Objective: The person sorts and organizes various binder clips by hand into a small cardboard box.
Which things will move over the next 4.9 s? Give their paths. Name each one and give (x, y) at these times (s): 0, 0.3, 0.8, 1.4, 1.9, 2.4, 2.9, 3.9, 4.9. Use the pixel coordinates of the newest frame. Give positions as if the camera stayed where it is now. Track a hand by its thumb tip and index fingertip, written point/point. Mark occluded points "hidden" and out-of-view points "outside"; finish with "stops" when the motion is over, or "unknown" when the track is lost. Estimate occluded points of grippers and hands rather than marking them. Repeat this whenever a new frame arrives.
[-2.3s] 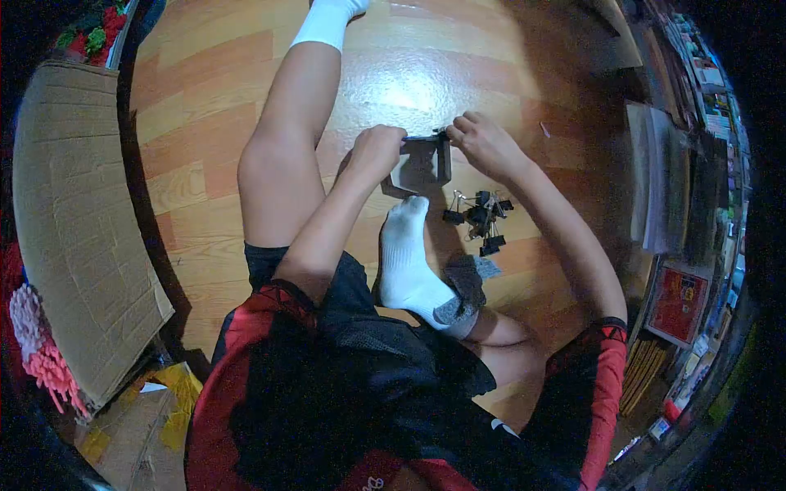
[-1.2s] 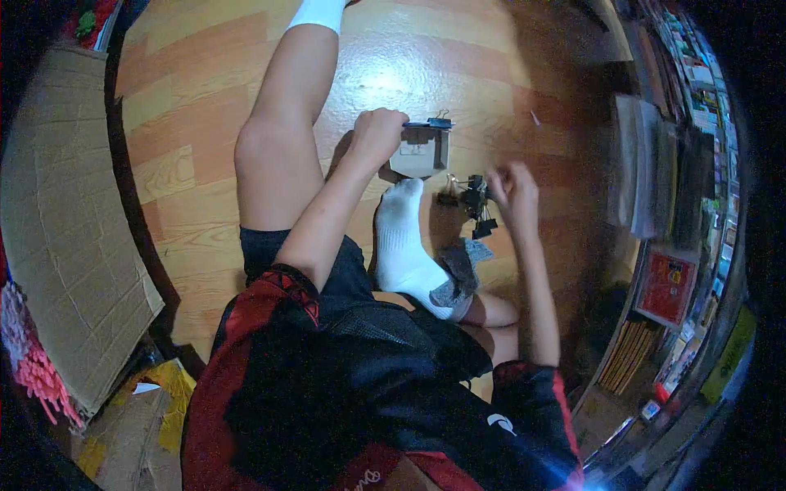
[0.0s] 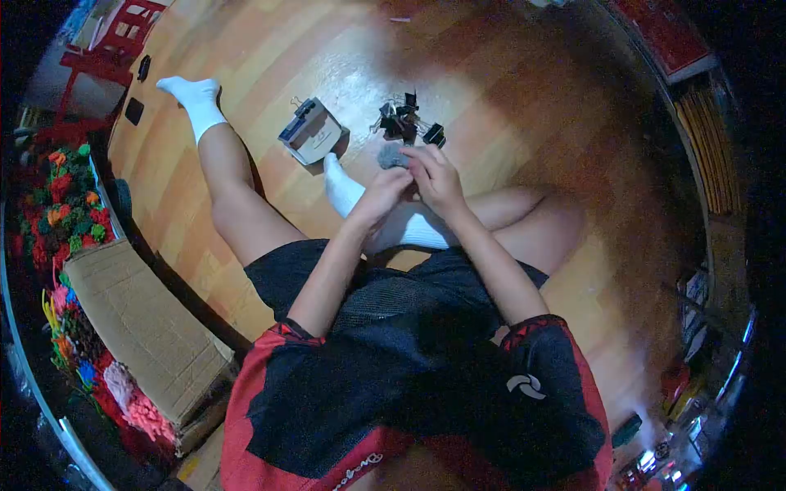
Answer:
grey cleaning cloth: (394, 156) (407, 158) (408, 198) (407, 176) (421, 182) (427, 178) (433, 165) stops
black binder clip: hidden hidden hidden (393, 175) (394, 163) (379, 176) (378, 160) (358, 179) (357, 185)
left hand: (416, 177)/(417, 184) (419, 177)/(420, 177) (396, 182)/(397, 187) (395, 182)/(386, 173) (398, 184)/(398, 174) (356, 182)/(363, 178) (370, 189)/(376, 176) (359, 205)/(365, 195) (343, 201)/(353, 199)
right hand: (413, 164)/(407, 150) (433, 152)/(412, 144) (401, 184)/(398, 168) (406, 180)/(403, 149) (403, 171)/(408, 151) (394, 183)/(397, 151) (387, 184)/(393, 152) (371, 226)/(368, 166) (394, 207)/(373, 185)

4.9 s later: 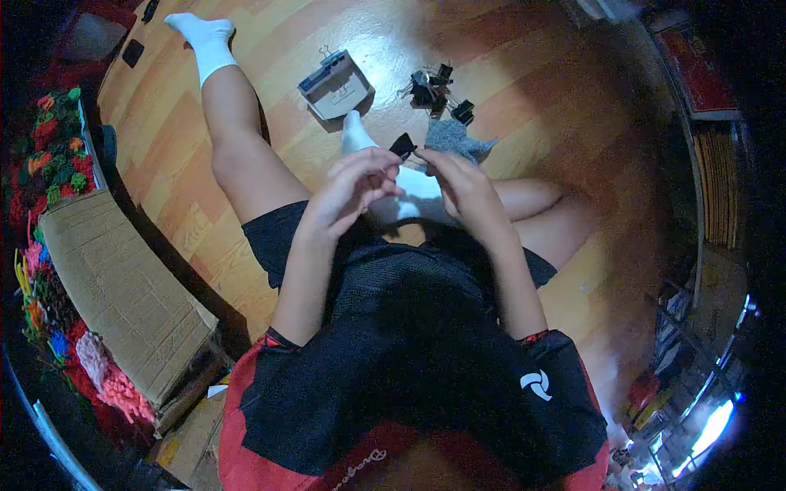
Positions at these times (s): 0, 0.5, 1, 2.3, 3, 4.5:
grey cleaning cloth: (456, 140) (456, 140) (456, 140) (456, 140) (456, 140) (461, 99)
black binder clip: (403, 146) (398, 160) (416, 155) (308, 67) (313, 74) (344, 57)
left hand: (385, 161)/(394, 161) (376, 142)/(391, 150) (396, 149)/(398, 143) (299, 103)/(286, 96) (310, 100)/(306, 92) (457, 114)/(448, 101)
right hand: (437, 176)/(421, 149) (424, 179)/(414, 168) (421, 170)/(420, 161) (309, 67)/(300, 56) (313, 79)/(296, 61) (489, 98)/(484, 85)

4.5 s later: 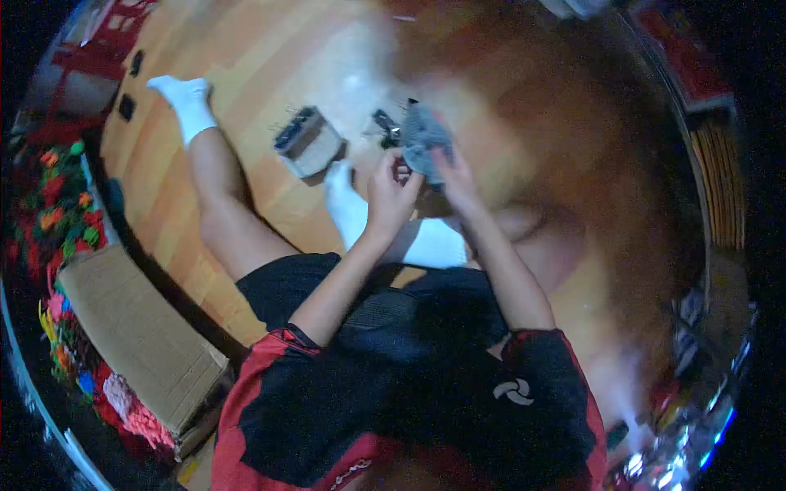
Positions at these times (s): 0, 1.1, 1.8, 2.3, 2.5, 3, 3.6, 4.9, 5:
grey cleaning cloth: (424, 141) (445, 155) (444, 148) (435, 151) (444, 147) (474, 141) (420, 157) (433, 171) (433, 171)
black binder clip: (404, 169) hidden hidden hidden hidden (410, 145) hidden (342, 211) (338, 212)
left hand: (412, 165)/(404, 152) (430, 174)/(427, 176) (408, 170)/(406, 172) (429, 177)/(427, 179) (432, 176)/(430, 179) (390, 166)/(396, 167) (414, 189)/(420, 195) (354, 232)/(359, 249) (350, 229)/(356, 246)
right hand: (445, 142)/(443, 124) (456, 144)/(451, 134) (448, 152)/(443, 143) (438, 152)/(437, 150) (443, 153)/(451, 155) (486, 130)/(475, 128) (425, 172)/(424, 155) (366, 255)/(343, 205) (361, 256)/(336, 207)

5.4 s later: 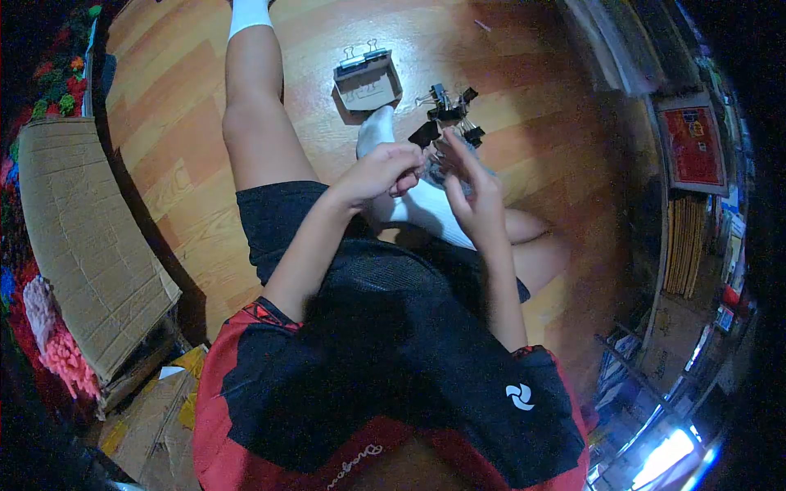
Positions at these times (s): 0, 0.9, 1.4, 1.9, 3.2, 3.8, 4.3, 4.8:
black binder clip: (424, 134) (424, 174) (411, 167) (404, 154) (449, 134) (444, 146) (427, 161) (433, 137)
left hand: (424, 159)/(420, 176) (410, 146)/(414, 171) (411, 158)/(412, 161) (406, 160)/(403, 151) (434, 144)/(430, 135) (433, 115)/(434, 133) (439, 144)/(436, 132) (428, 134)/(424, 136)
right hand: (448, 177)/(450, 134) (445, 181)/(436, 164) (431, 176)/(431, 154) (422, 168)/(428, 141) (453, 139)/(441, 149) (450, 153)/(443, 154) (441, 155)/(440, 150) (446, 149)/(450, 158)

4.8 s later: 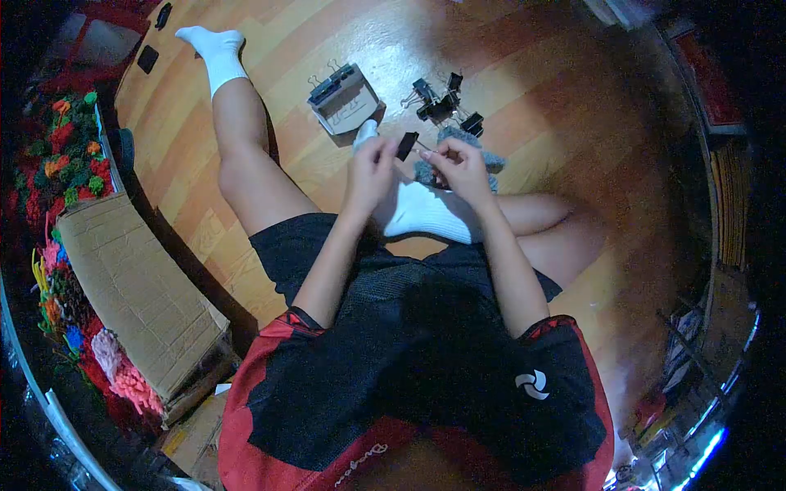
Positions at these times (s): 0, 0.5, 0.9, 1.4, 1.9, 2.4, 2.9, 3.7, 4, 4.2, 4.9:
grey cleaning cloth: (469, 157) (469, 157) (469, 157) (469, 157) (469, 157) (469, 157) (469, 157) (451, 162) (488, 132) (472, 133) (461, 143)
black binder clip: (407, 146) (405, 140) (345, 82) (358, 96) (359, 91) (358, 82) (360, 82) (354, 82) stops
black binder clip: hidden hidden hidden hidden hidden hidden hidden (425, 108) (421, 125) (433, 127) (427, 130)
left hand: (400, 144)/(401, 146) (398, 143)/(400, 135) (341, 92)/(340, 79) (353, 97)/(352, 95) (355, 99)/(355, 95) (355, 98)/(354, 94) (355, 99)/(355, 90) (423, 112)/(418, 106) (413, 124)/(406, 115) (421, 129)/(416, 119) (452, 151)/(444, 140)
right hand: (427, 153)/(435, 161) (423, 157)/(432, 164) (415, 157)/(416, 146) (412, 163)/(414, 152) (398, 137)/(399, 121) (386, 118)/(381, 97) (390, 120)/(381, 96) (465, 152)/(460, 140) (513, 122)/(499, 113) (501, 119)/(484, 114) (457, 126)/(450, 123)

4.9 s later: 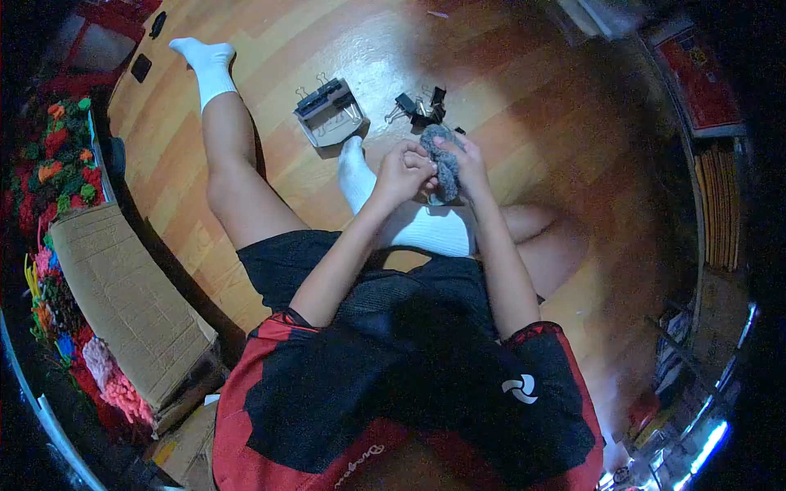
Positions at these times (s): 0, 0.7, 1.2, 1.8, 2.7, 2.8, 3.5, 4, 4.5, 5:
grey cleaning cloth: (442, 157) (433, 154) (439, 156) (431, 155) (439, 149) (418, 157) (421, 188) stops
black binder clip: (409, 145) (403, 148) (413, 152) (410, 151) (401, 151) (401, 164) (411, 154) (422, 169) (432, 158) (423, 144)
left hand: (434, 165)/(426, 154) (400, 149)/(395, 144) (398, 136)/(405, 135) (409, 145)/(407, 140) (388, 144)/(400, 143) (398, 145)/(407, 142) (408, 149)/(413, 144) (405, 157)/(414, 150) (414, 153)/(411, 150) (406, 159)/(404, 163)
right hand: (438, 140)/(431, 138) (450, 135)/(438, 132) (439, 154)/(436, 134) (417, 154)/(422, 138) (426, 159)/(443, 131) (413, 172)/(430, 137) (426, 154)/(423, 149) (443, 154)/(435, 162) (429, 155)/(416, 156) (424, 152)/(422, 155)

